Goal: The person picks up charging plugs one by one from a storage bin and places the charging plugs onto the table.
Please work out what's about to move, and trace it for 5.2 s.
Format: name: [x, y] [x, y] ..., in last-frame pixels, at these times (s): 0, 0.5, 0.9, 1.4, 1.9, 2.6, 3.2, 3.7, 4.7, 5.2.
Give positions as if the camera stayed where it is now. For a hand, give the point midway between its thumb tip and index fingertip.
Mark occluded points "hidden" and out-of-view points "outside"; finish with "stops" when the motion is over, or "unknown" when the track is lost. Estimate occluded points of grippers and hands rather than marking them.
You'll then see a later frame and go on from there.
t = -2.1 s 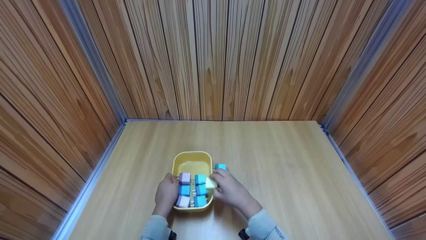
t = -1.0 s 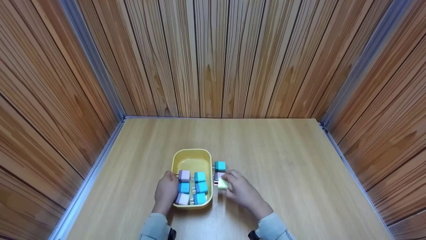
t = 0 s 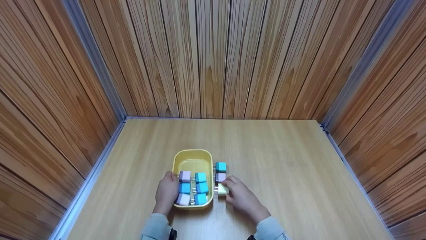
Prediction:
right hand: [226, 189] [225, 190] [225, 190] [224, 190] [224, 190] [224, 188] [223, 184] [217, 180] [204, 186] [202, 188]

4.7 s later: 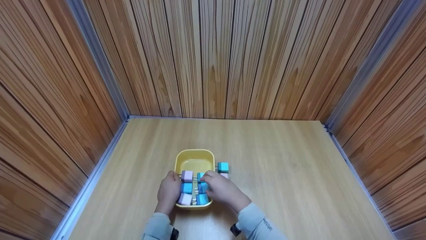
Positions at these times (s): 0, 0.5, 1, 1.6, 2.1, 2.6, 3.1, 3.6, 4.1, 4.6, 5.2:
blue charging plug: [203, 188] [201, 188] [201, 188] [200, 189] [200, 188] [200, 187] [199, 183] [204, 178] [210, 175] [216, 172] [226, 169]
right hand: [206, 186] [204, 188] [203, 185] [201, 183] [203, 185] [202, 186] [201, 184] [207, 178] [212, 175] [218, 171] [228, 169]

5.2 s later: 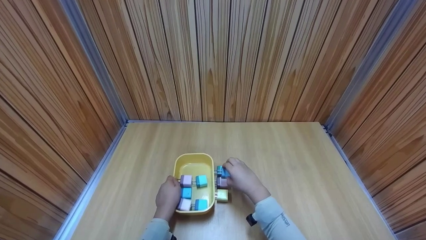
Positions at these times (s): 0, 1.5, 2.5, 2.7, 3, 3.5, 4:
blue charging plug: [225, 173] [235, 172] [235, 172] [235, 172] [235, 172] [235, 172] hidden
right hand: [227, 173] [239, 171] [239, 170] [240, 171] [240, 171] [237, 170] [228, 173]

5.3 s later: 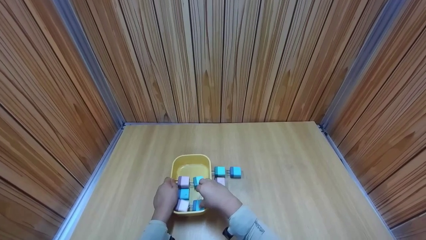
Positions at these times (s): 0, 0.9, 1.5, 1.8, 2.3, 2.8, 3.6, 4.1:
blue charging plug: [198, 205] [196, 205] [196, 206] [196, 206] [195, 204] [198, 198] [209, 185] [228, 178]
right hand: [201, 200] [201, 205] [200, 205] [199, 205] [199, 204] [200, 201] [210, 184] [229, 178]

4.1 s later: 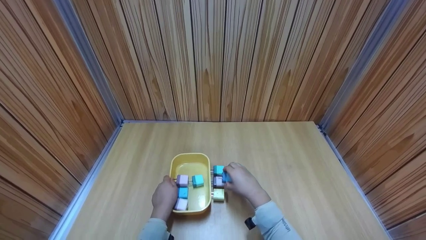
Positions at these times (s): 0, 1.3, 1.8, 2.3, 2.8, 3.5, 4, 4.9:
blue charging plug: [227, 177] [232, 182] stops
right hand: [227, 177] [235, 181] [235, 181] [234, 180] [227, 176] [210, 176] [203, 178] [198, 179]

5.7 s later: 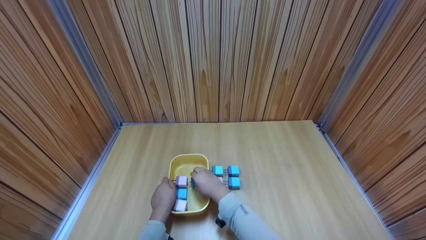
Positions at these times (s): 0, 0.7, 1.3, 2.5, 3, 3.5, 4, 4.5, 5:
teal charging plug: [194, 182] [193, 182] [193, 182] [194, 179] [194, 178] [196, 177] [202, 177] [212, 178] [219, 181]
right hand: [197, 178] [196, 179] [196, 179] [196, 176] [195, 175] [198, 175] [204, 175] [215, 177] [220, 180]

